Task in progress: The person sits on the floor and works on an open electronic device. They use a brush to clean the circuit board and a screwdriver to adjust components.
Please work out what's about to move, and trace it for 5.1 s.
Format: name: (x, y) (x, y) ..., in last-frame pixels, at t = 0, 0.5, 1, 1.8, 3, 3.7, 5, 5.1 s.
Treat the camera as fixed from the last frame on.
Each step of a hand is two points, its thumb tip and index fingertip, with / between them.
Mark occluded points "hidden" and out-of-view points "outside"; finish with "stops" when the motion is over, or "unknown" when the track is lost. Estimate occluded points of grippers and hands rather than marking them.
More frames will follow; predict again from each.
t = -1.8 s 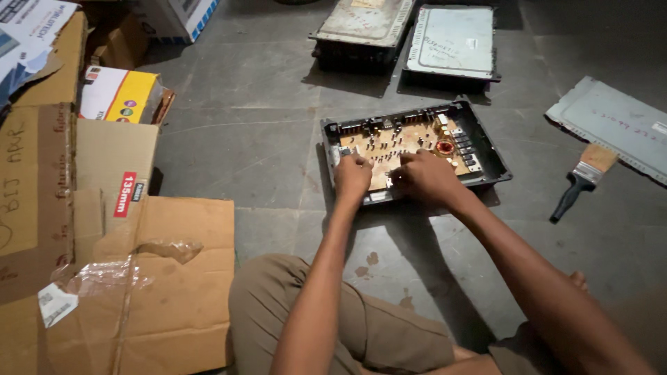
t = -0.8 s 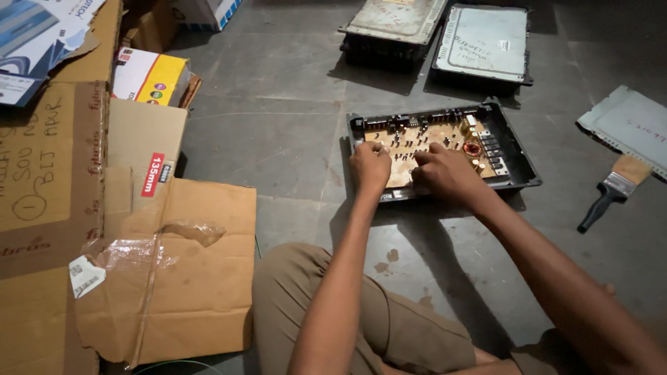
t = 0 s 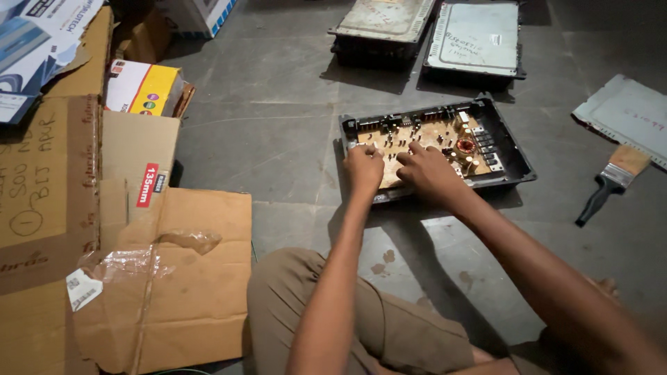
left hand: (380, 151)/(376, 151) (403, 182)/(400, 166) (401, 175)/(401, 163) (406, 179)/(407, 165) (404, 177)/(406, 163) (407, 175)/(406, 165) (409, 180)/(406, 176) (410, 179)/(407, 174)
right hand: (409, 178)/(407, 177) (406, 174)/(405, 160) (407, 162)/(416, 155) (406, 167)/(406, 160) (402, 168)/(424, 165) (404, 165)/(417, 162) (518, 111)/(513, 105) (588, 130)/(586, 121)

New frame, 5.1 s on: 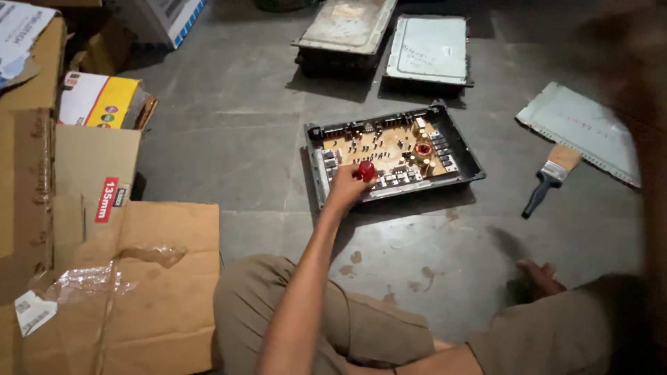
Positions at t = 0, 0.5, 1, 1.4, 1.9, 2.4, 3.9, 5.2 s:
left hand: (377, 181)/(374, 176) (382, 182)/(380, 175) (388, 174)/(377, 177) (388, 175)/(361, 166) (387, 176)/(373, 171) (385, 181)/(377, 170) (383, 180)/(375, 170) (386, 182)/(375, 175)
right hand: (527, 124)/(527, 117) (543, 249)/(543, 244) (537, 254)/(537, 249) (537, 255)/(537, 251) (535, 254)/(535, 250) (537, 252)/(536, 249) (548, 230)/(547, 231) (453, 178)/(381, 223)

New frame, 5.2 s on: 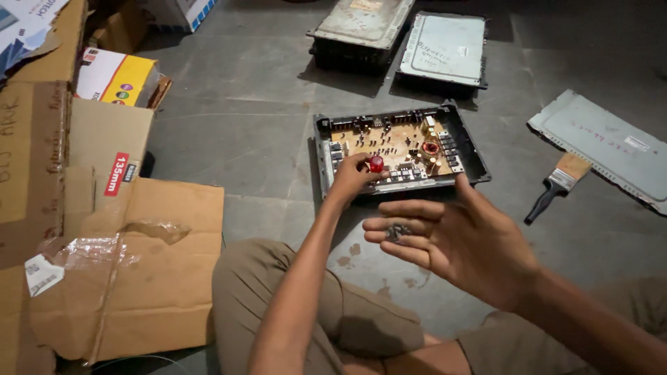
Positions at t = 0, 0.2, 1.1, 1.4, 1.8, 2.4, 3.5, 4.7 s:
red-handled screwdriver: (375, 165) (375, 163) (384, 167) (383, 174) (382, 160) (382, 163) (384, 168) (406, 167)
left hand: (388, 175)/(379, 168) (388, 174)/(380, 164) (392, 178)/(384, 165) (393, 187)/(385, 176) (393, 171)/(385, 161) (372, 174)/(376, 159) (319, 142)/(325, 140) (322, 158)/(323, 169)
right hand: (455, 171)/(379, 209) (418, 237)/(394, 239) (508, 242)/(511, 238) (473, 215)/(459, 214) (432, 232)/(413, 239) (381, 167)/(379, 156) (385, 158)/(393, 160) (410, 156)/(417, 165)

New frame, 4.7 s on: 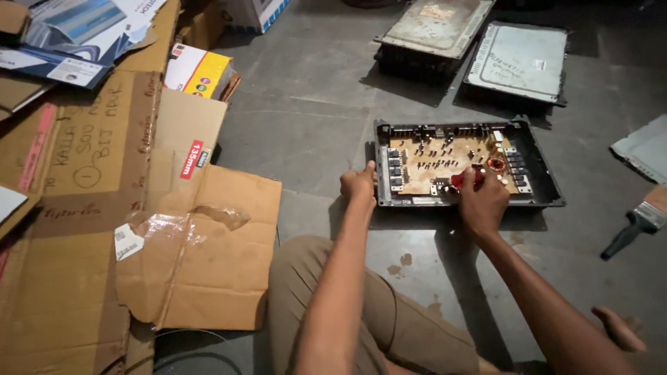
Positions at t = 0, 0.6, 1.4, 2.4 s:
red-handled screwdriver: (462, 180) (485, 174) (463, 158) (455, 160)
open black electronic device with circuit board: (466, 166) (480, 165) stops
left hand: (373, 164)/(373, 176) (393, 153)/(395, 156) (425, 168)/(427, 165) (422, 173)/(423, 171)
right hand: (467, 169)/(474, 179) (483, 167)/(492, 176) (455, 157)/(464, 140) (433, 176)/(459, 133)

